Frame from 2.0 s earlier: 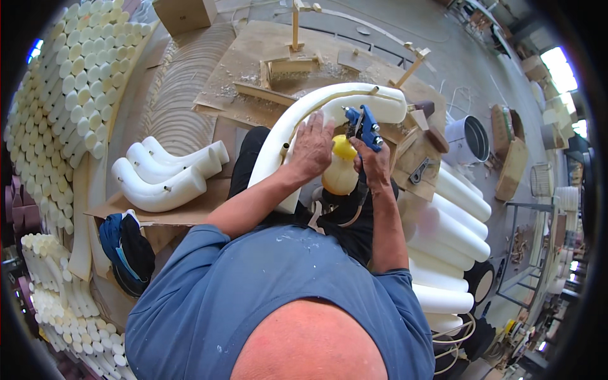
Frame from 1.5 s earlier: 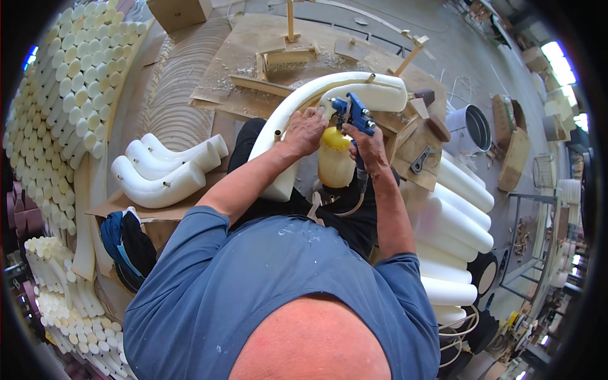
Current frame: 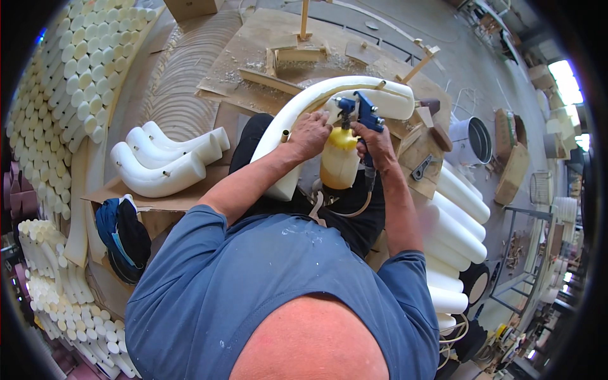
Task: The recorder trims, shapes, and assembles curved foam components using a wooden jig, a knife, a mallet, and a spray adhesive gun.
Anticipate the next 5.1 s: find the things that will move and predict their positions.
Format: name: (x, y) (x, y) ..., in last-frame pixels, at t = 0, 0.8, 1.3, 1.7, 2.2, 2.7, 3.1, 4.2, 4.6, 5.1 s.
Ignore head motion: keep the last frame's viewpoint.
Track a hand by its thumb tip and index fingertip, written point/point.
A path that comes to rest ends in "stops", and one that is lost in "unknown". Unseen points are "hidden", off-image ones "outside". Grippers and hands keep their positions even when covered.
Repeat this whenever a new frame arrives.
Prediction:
curved white foam tube with metal insert: (316, 98) (313, 100) (321, 100) (317, 91) (322, 86) (326, 85) (327, 84) (325, 87) stops
blue spray gun with yellow glue bottle: (349, 134) (343, 138) (357, 142) (354, 143) (344, 135) (325, 138) (326, 136) (317, 144) (318, 141) (315, 148)
left hand: (320, 136)/(327, 128) (310, 149)/(314, 143) (294, 158)/(287, 133) (281, 133)/(274, 105) (304, 131)/(311, 115) (297, 138)/(303, 133) (296, 139)/(304, 132) (288, 151)/(294, 142) (289, 150)/(294, 143) (291, 152)/(292, 148)
right hand: (352, 123)/(355, 130) (344, 127)/(349, 137) (356, 135)/(359, 139) (359, 136)/(360, 139) (344, 127)/(347, 129) (322, 125)/(327, 131) (325, 121)/(330, 131) (314, 133)/(317, 136) (316, 128)/(322, 136) (313, 136)/(321, 142)

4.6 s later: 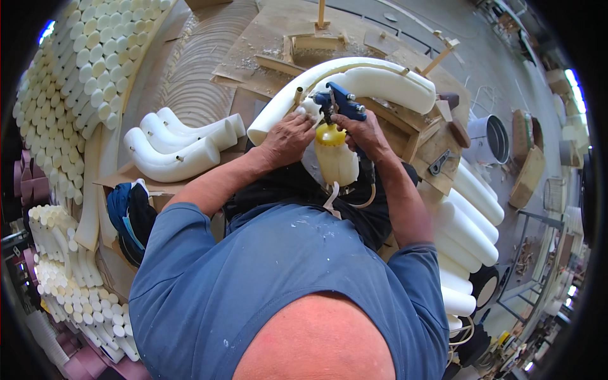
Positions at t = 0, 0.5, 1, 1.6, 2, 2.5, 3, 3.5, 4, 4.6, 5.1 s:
curved white foam tube with metal insert: (342, 74) (341, 76) (335, 78) (337, 79) (337, 79) (333, 81) (332, 75) (331, 66) (343, 73) (354, 72) (336, 84)
blue spray gun with yellow glue bottle: (334, 128) (331, 135) (330, 137) (325, 142) (323, 145) (323, 146) (379, 134) (314, 159) hidden hidden hidden
left hand: (305, 137)/(310, 130) (306, 139)/(308, 135) (302, 149)/(307, 140) (301, 150)/(304, 146) (301, 156)/(302, 152) (303, 152)/(303, 151) (294, 117)/(261, 81) (259, 94)/(233, 75) (272, 132)/(243, 95) (304, 146)/(279, 103) (307, 130)/(294, 105)
right hand: (333, 115)/(339, 123) (330, 123)/(337, 130) (329, 124)/(338, 130) (325, 131)/(333, 135) (324, 138)/(331, 138) (325, 139)/(333, 140) (383, 146)/(387, 145) (319, 167)/(318, 158) (332, 145)/(337, 138) (339, 178)/(338, 172) (345, 125)/(331, 118)

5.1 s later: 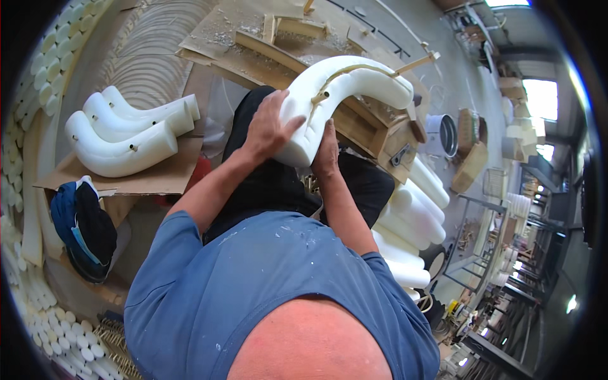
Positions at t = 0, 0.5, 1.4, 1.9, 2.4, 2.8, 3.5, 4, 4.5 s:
curved white foam tube with metal insert: (334, 78) (364, 71) (366, 84) (368, 86) (373, 94) (395, 76) (388, 71) (385, 79) (385, 75)
left hand: (304, 122)/(290, 92) (314, 148)/(305, 107) (296, 8)/(299, 29) (303, 27)/(289, 26) (295, 62)/(288, 45) (305, 39)/(305, 20) (308, 40)/(304, 26) (340, 37)/(321, 33) (344, 54)/(332, 50)
right hand: (332, 119)/(316, 110) (351, 114)/(333, 104) (325, 69)/(342, 74) (313, 70)/(332, 71) (431, 160)/(432, 160) (426, 146)/(430, 144) (422, 141)/(429, 142) (423, 134)/(432, 130) (353, 79)/(354, 71)

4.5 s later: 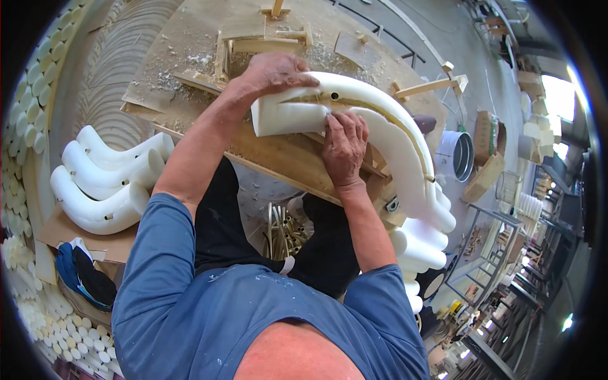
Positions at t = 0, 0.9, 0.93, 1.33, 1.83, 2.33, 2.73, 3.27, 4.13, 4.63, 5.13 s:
curved white foam tube with metal insert: (378, 116) (387, 124) (386, 124) (379, 121) (384, 123) (385, 122) (389, 127) (386, 117) (376, 147) (366, 142) (377, 138)
left hand: (318, 86)/(304, 75) (317, 117)/(318, 103) (316, 121)/(319, 108) (309, 124)/(313, 112) (307, 119)/(311, 109) (314, 114)/(319, 75) (314, 112)/(319, 88) (319, 98)/(317, 74) (327, 161)/(327, 121) (320, 139)/(324, 123) (310, 123)/(302, 108)
right hand: (331, 125)/(331, 114) (337, 113)/(333, 97) (336, 112)/(332, 96) (331, 114)/(327, 99) (324, 105)/(325, 105) (326, 114)/(323, 100) (339, 110)/(352, 91) (327, 99)/(335, 77) (347, 115)/(354, 105) (333, 117)/(335, 111) (337, 102)/(340, 104)

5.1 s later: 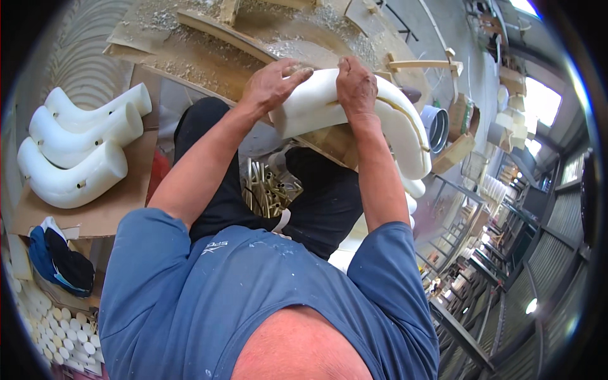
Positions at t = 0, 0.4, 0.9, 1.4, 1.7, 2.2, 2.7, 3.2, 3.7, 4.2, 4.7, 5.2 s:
curved white foam tube with metal insert: (375, 99) (374, 95) (385, 103) (388, 105) (352, 105) (349, 106) (338, 111) (339, 104) (335, 104) (338, 95) (340, 98) (326, 122)
left hand: (313, 77)/(301, 62) (309, 62)/(296, 71) (327, 81)/(318, 71) (316, 109)/(319, 82) (276, 136)/(280, 108) (279, 156)/(285, 127) (294, 172)/(300, 153) (297, 176)/(302, 152) (285, 126)/(291, 101) (300, 131)/(314, 111) (297, 137)/(310, 116) (301, 132)/(308, 105)
right hand: (340, 61)/(340, 63) (343, 43)/(342, 44) (365, 121)/(364, 112) (353, 122)/(349, 104) (316, 138)/(318, 121) (305, 142)/(324, 129) (307, 152)/(326, 142) (313, 153)/(319, 147) (328, 152)/(329, 142) (323, 142)/(328, 127) (315, 146)/(321, 131) (321, 154)/(331, 141)

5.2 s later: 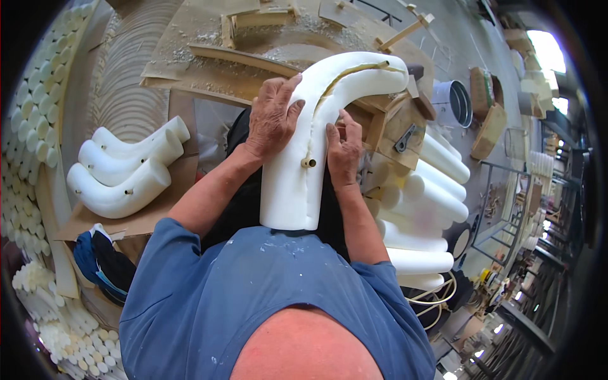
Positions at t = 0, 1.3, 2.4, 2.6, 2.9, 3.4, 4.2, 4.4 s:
left hand: (299, 103)/(298, 80) (313, 88)/(323, 75) (333, 71)/(340, 64) (342, 55)/(342, 58) (353, 64)/(358, 49) (358, 66)/(365, 60) stops
right hand: (329, 126)/(336, 112) (324, 106)/(333, 94) (340, 84)/(355, 76) (352, 84)/(359, 80) (361, 84)/(372, 86) (369, 74)/(375, 81) (369, 79)/(377, 78) (362, 74)/(369, 72)

